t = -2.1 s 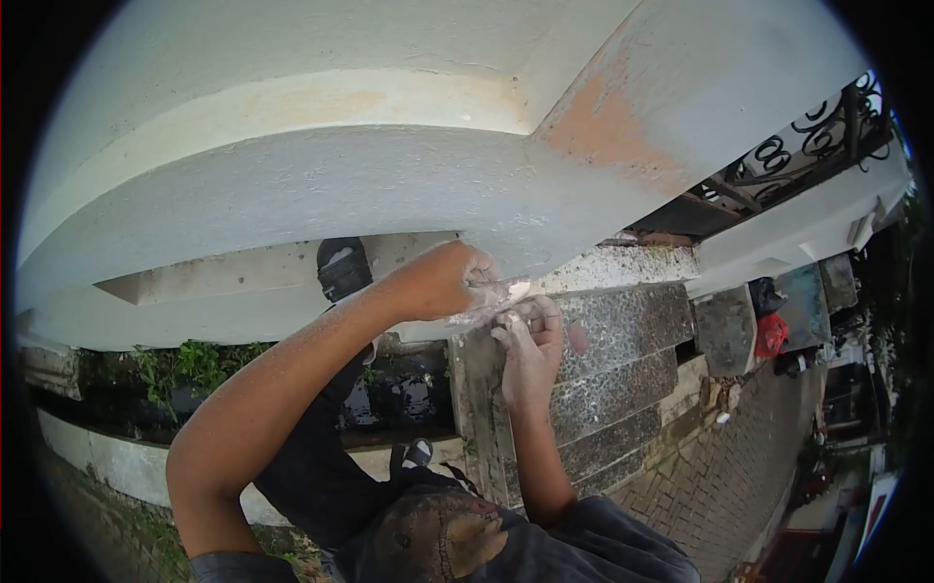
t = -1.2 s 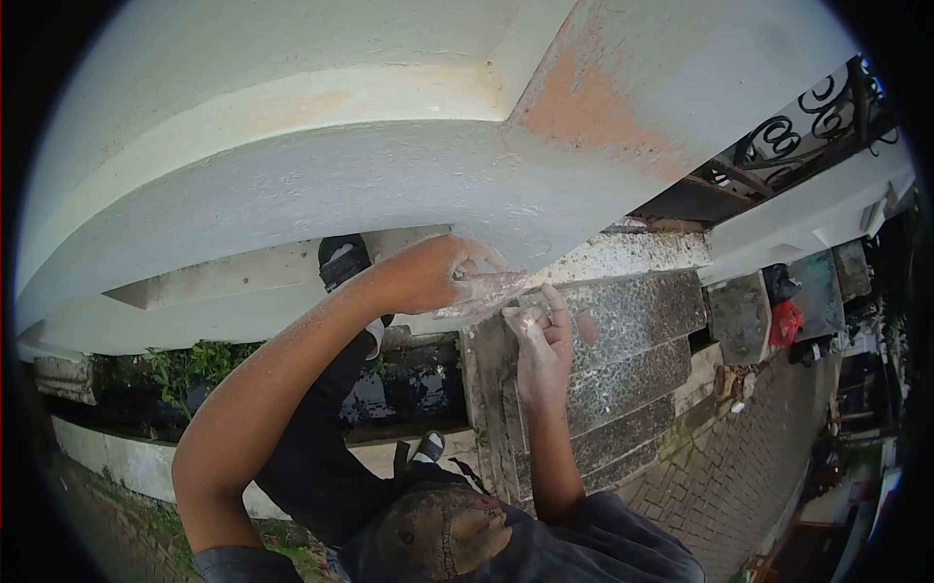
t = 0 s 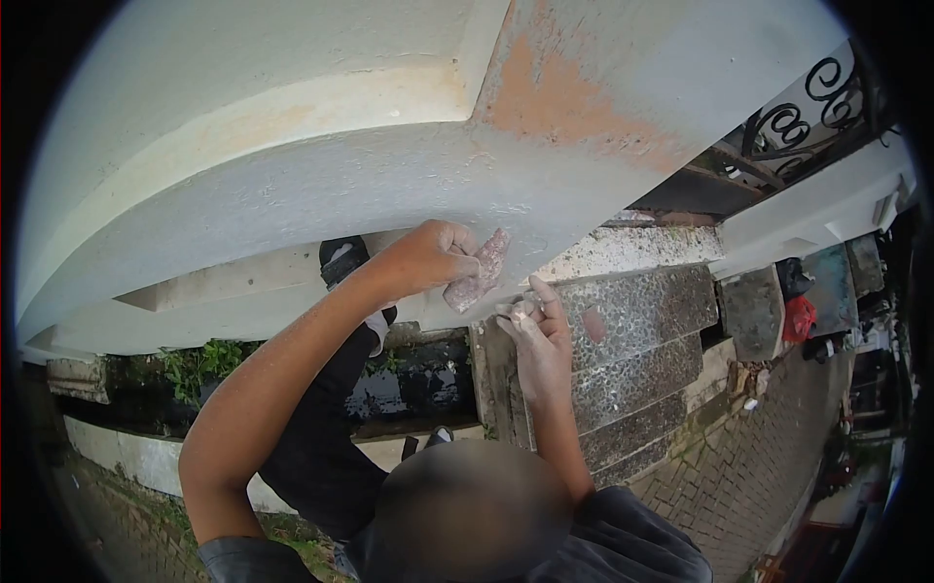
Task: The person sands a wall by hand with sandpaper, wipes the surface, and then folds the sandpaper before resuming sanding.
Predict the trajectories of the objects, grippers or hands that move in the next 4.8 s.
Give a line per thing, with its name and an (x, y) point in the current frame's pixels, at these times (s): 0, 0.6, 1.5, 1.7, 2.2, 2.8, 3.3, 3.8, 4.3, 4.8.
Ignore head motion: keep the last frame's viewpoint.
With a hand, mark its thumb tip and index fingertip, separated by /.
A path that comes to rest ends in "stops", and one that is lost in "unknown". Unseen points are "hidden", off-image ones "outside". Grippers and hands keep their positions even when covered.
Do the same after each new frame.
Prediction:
folded dusty sandpaper: (477, 273) (485, 268) (542, 314) (557, 329) (553, 342) (527, 348) (519, 327) (531, 317) (576, 280) (589, 306)
left hand: (483, 274)/(479, 269) (494, 260)/(484, 262) (522, 318)/(529, 290) (540, 321)/(542, 303) (577, 315)/(615, 269) (557, 157)/(631, 104) (629, 81)/(702, 0) (532, 162)/(595, 117) (607, 116)/(677, 64) (651, 168)/(709, 158)
right hand: (510, 323)/(535, 279) (509, 343)/(517, 288) (544, 326)/(545, 304) (570, 332)/(567, 308) (569, 352)/(550, 325) (548, 356)/(528, 338) (544, 335)/(523, 323) (563, 324)/(538, 311) (602, 302)/(577, 277) (619, 316)/(601, 300)

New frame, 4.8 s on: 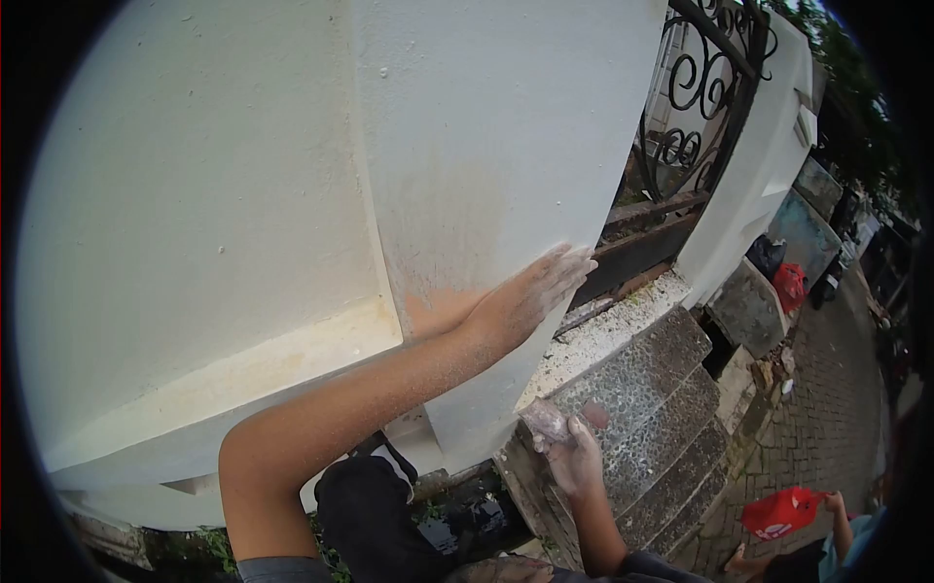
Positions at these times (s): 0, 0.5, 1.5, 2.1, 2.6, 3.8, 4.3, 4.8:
folded dusty sandpaper: (546, 421) (555, 392) (497, 276) (488, 248) (473, 294) (494, 205) (490, 255) (489, 271)
left hand: (545, 307)/(586, 273) (492, 333)/(534, 293) (415, 271)/(435, 238) (416, 272)/(434, 248) (402, 267)/(425, 243) (413, 267)/(424, 230) (407, 263)/(428, 235) (404, 265)/(427, 238)
right hand: (572, 419)/(554, 413) (580, 399)/(560, 390) (492, 313)/(494, 275) (469, 288)/(467, 254) (464, 317)/(461, 289) (483, 246)/(482, 214) (474, 287)/(469, 260) (501, 308)/(470, 280)

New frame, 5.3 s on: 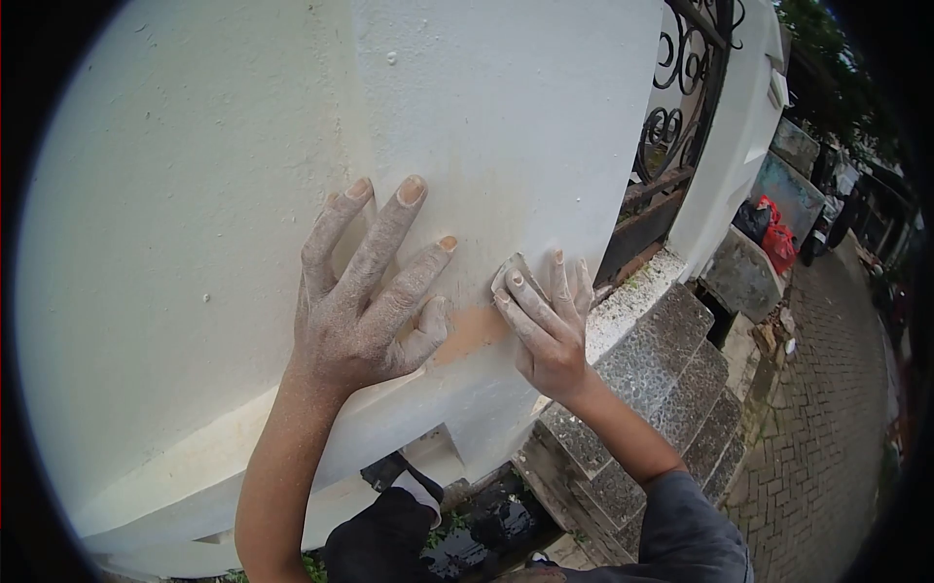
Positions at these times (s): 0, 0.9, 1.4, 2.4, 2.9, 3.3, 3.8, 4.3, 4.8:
folded dusty sandpaper: (515, 278) (519, 189) (499, 310) (510, 245) (502, 310) (500, 298) (522, 192) (513, 298) (514, 260)
left hand: (419, 296)/(443, 257) (426, 290)/(447, 253) (435, 288)/(447, 242) (435, 290)/(450, 251) (435, 288)/(445, 240) (431, 288)/(439, 235) stops
right hand: (524, 320)/(495, 296) (484, 263)/(484, 209) (483, 339)/(477, 308) (490, 309)/(483, 267) (492, 334)/(484, 305) (492, 337)/(483, 303) (513, 261)/(509, 206) (498, 337)/(489, 304) (503, 313)/(493, 276)

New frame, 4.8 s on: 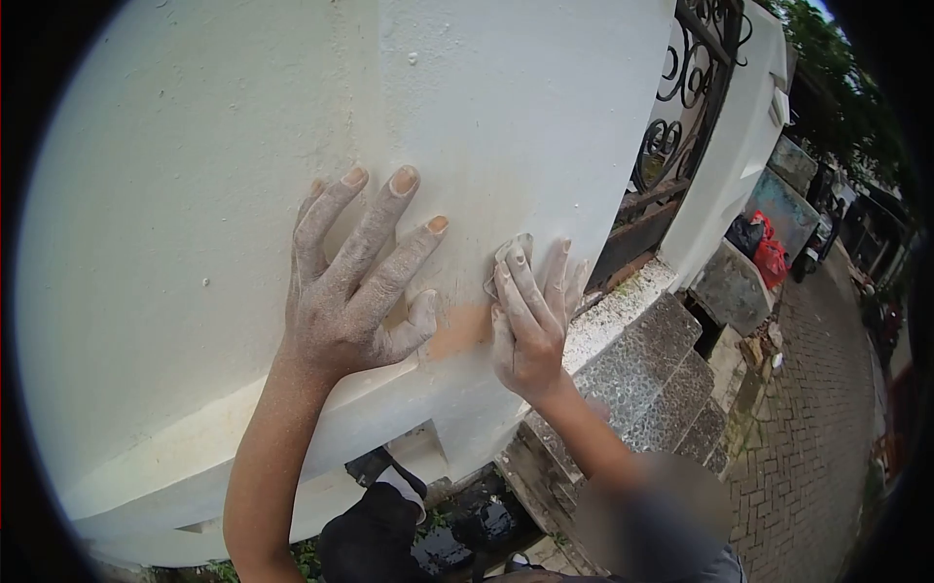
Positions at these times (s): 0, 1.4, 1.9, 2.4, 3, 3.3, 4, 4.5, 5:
folded dusty sandpaper: (511, 261) (514, 287) (513, 273) (529, 166) (489, 313) (503, 265) (504, 166) (470, 292) (471, 299)
left hand: (415, 284)/(439, 237) (407, 288)/(430, 237) (406, 289)/(436, 237) (407, 287)/(432, 236) (404, 289)/(438, 242) (401, 288)/(437, 242) (411, 282)/(431, 239) (387, 285)/(423, 224) (392, 285)/(423, 226)
right hand: (497, 312)/(489, 275) (505, 325)/(498, 285) (514, 314)/(501, 273) (504, 232)/(500, 185) (480, 339)/(473, 301) (479, 326)/(476, 286) (469, 248)/(464, 188) (465, 340)/(454, 302) (462, 335)/(452, 297)

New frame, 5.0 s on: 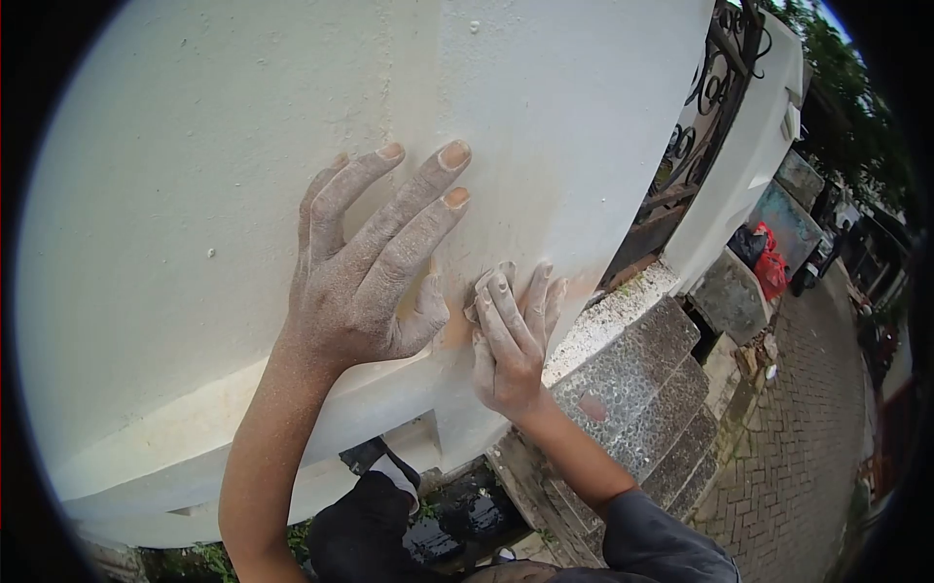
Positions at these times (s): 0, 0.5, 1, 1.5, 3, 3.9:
folded dusty sandpaper: (490, 287) (486, 179) (478, 240) (471, 310) (472, 295) (476, 280)
left hand: (416, 267)/(462, 204) (414, 270)/(441, 190) (398, 292)/(416, 164) (399, 292)/(416, 164) (391, 289)/(407, 160) (394, 286)/(417, 163)
right hand: (479, 324)/(472, 284) (465, 269)/(453, 222) (459, 303)/(448, 260) (465, 351)/(452, 318) (462, 344)/(450, 308) (476, 323)/(462, 290)

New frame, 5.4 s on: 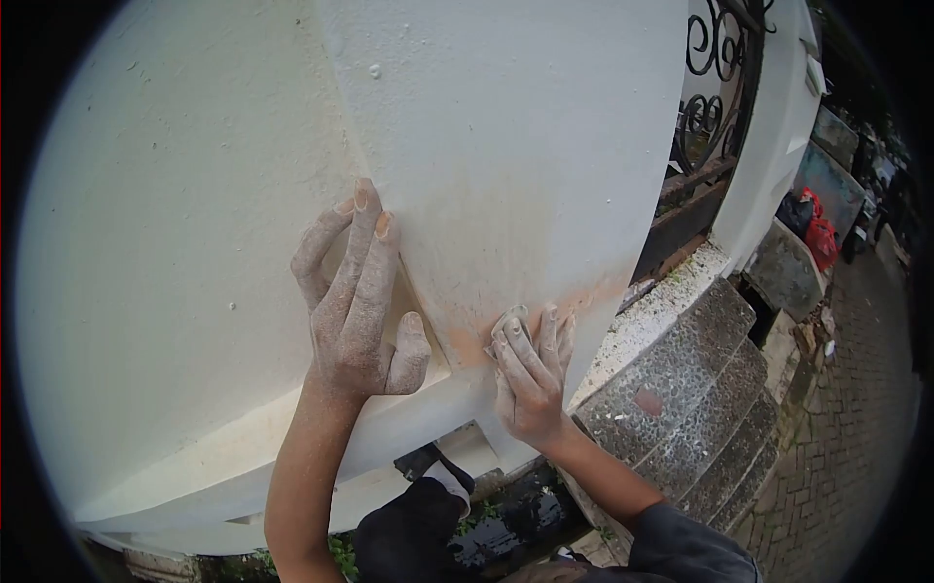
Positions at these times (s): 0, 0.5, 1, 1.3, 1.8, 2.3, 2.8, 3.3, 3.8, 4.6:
folded dusty sandpaper: (506, 328) (543, 248) (545, 225) (554, 197) (552, 240) (544, 308) (555, 257) (567, 182) (560, 246) (507, 261)
right hand: (504, 365)/(491, 336) (530, 300)/(525, 259) (530, 288)/(520, 250) (540, 273)/(530, 230) (536, 300)/(526, 262) (538, 336)/(529, 302) (554, 307)/(542, 266) (555, 263)/(546, 216) (546, 297)/(539, 260) (501, 321)/(484, 282)

